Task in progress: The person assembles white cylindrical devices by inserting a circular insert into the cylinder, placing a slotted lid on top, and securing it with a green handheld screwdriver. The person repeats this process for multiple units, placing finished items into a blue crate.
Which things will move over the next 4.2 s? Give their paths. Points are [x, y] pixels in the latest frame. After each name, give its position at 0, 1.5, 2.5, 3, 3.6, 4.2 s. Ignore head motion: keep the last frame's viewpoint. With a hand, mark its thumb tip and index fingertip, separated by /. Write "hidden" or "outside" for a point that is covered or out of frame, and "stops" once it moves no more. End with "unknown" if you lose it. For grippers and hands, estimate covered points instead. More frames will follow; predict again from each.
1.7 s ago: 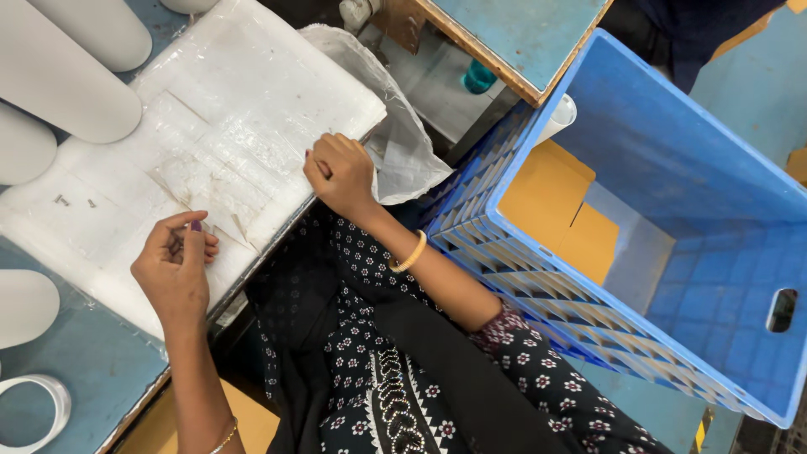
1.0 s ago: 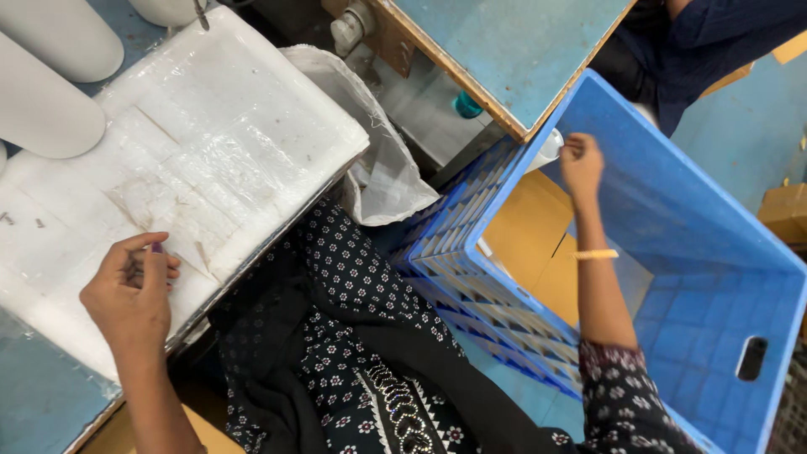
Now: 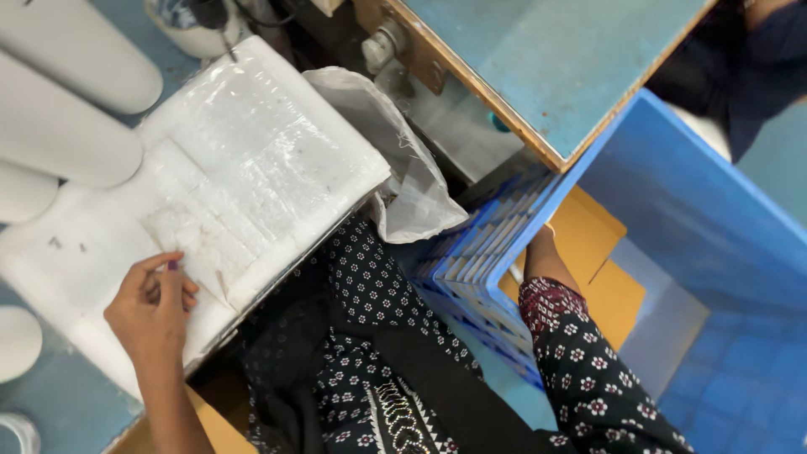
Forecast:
white cylindrical track light with slotted lid: [15, 343] [15, 343] outside outside [239, 203] [213, 209]
left hand: [173, 270]/[178, 257] outside outside outside [230, 286]/[126, 240] [221, 296]/[105, 232]
right hand: [520, 210]/[516, 222] [182, 215]/[182, 212] [195, 235]/[192, 230] [198, 232]/[197, 227] [212, 200]/[208, 181] [43, 301]/outside

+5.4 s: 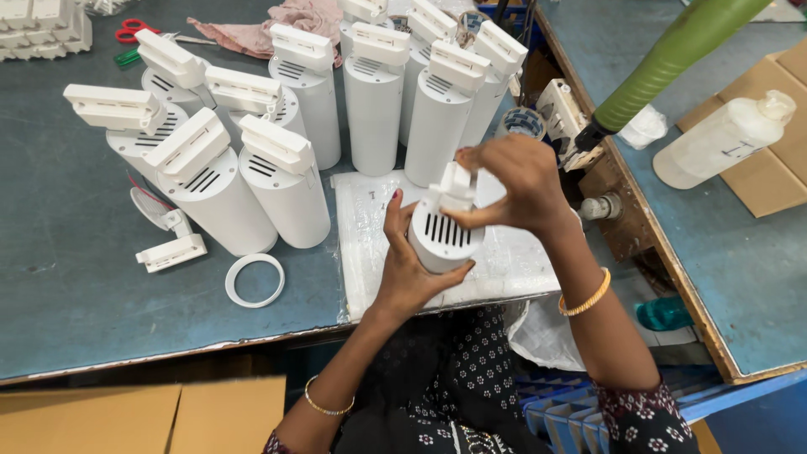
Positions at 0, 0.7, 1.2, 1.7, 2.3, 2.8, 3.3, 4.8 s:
green electric screwdriver: [658, 66] [658, 66] [654, 80] [614, 84] [579, 76] [574, 86] [555, 110] [468, 84]
left hand: [469, 265]/[392, 192] [468, 267]/[404, 202] [468, 267]/[406, 209] [471, 267]/[416, 198] [473, 266]/[419, 194] stops
right hand: [441, 205]/[462, 163] [452, 159]/[452, 168] [637, 66]/[681, 51] [574, 69]/[582, 72] [544, 82]/[548, 88] [546, 107]/[547, 98] [545, 92]/[541, 93] [450, 83]/[451, 81]

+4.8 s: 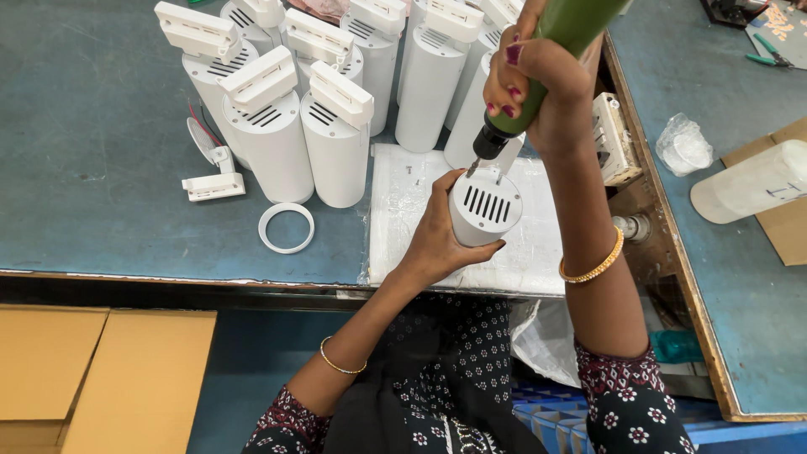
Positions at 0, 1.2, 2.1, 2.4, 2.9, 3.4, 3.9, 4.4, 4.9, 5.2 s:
white cylindrical track light with slotted lid: [483, 208] [483, 211] [466, 232] stops
green electric screwdriver: [542, 57] [599, 102] [598, 116] [605, 114] [609, 112] [602, 119] [612, 114] [600, 119] stops
left hand: [501, 250]/[462, 172] [502, 252]/[462, 173] [473, 214]/[463, 153] [468, 185]/[472, 173] [466, 182]/[461, 177] [470, 174]/[451, 173] [484, 151]/[465, 147] [461, 178]/[462, 176] [462, 184]/[455, 178] [467, 177]/[459, 174]
right hand: [524, 53]/[525, 52] [571, 100]/[576, 105] [568, 108]/[575, 114] [577, 106]/[584, 114] [578, 100]/[587, 110] [579, 101]/[583, 112] [584, 100]/[590, 107] [577, 101]/[576, 116] [576, 101]/[576, 111] [572, 99]/[572, 110]

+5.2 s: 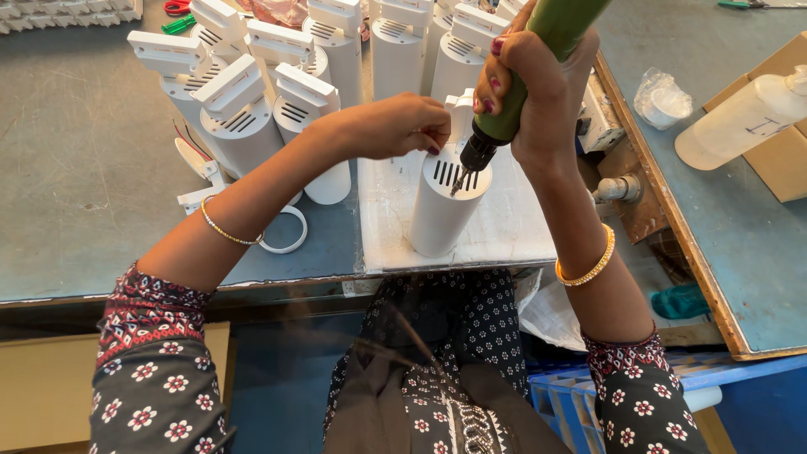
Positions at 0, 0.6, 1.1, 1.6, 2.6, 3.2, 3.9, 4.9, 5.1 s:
green electric screwdriver: [532, 61] [525, 59] [523, 67] [539, 27] [607, 55] [606, 32] [590, 25] [598, 24] [632, 23]
left hand: [439, 144]/[431, 143] [446, 143]/[436, 133] [405, 151]/[404, 147] [430, 168]/[438, 145] [466, 193]/[452, 190] [411, 110]/[421, 116] [480, 110]/[464, 83] [471, 105]/[469, 108] [470, 103]/[467, 108]
right hand: [507, 42]/[511, 54] [511, 41]/[516, 53] [513, 43]/[517, 56] [500, 43]/[504, 59] [586, 17]/[584, 33] [570, 9]/[568, 21] [558, 12]/[556, 26] outside/[582, 2] outside

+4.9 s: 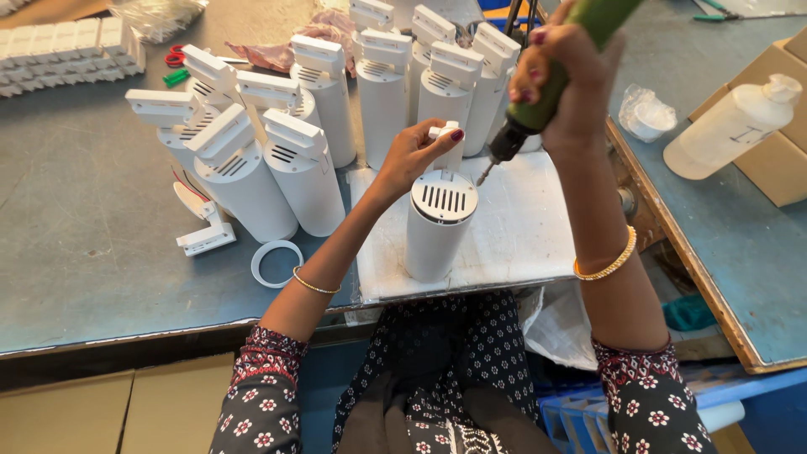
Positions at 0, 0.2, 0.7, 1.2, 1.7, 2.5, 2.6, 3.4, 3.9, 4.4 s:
green electric screwdriver: [562, 63] [597, 58] [574, 57] [570, 56] [538, 68] [639, 94] [651, 85] [717, 75] stops
left hand: [457, 135]/[456, 136] [456, 133]/[454, 137] [458, 135]/[456, 139] [461, 139]/[462, 140] [455, 136]/[454, 143] [458, 134]/[455, 138] [458, 134]/[455, 139] [438, 124]/[435, 132] [435, 124]/[430, 127] [442, 118]/[434, 130]
right hand: [551, 31]/[553, 34] [592, 20]/[590, 25] [535, 52]/[542, 51] [532, 62]/[537, 54] [500, 67]/[506, 63] [582, 93]/[597, 85] [582, 107]/[608, 87] [434, 252]/[467, 170] [426, 250]/[458, 182] [457, 227]/[475, 151]

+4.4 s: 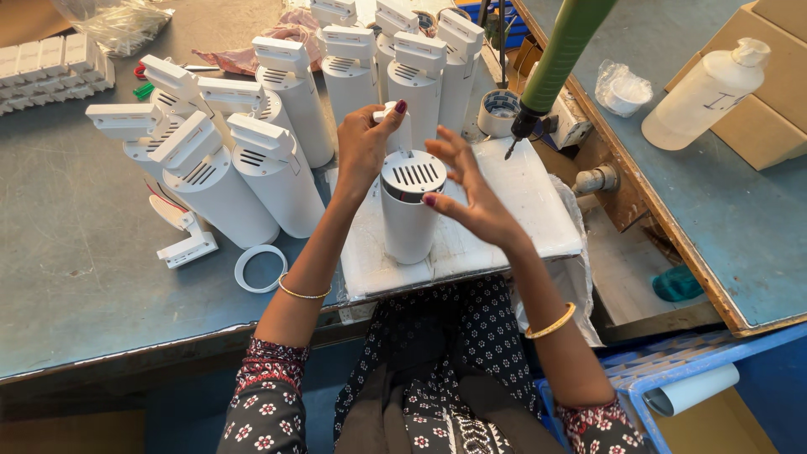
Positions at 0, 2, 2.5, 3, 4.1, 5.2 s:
white cylindrical track light with slotted lid: [411, 204] hidden hidden [450, 180] [426, 197] [449, 194]

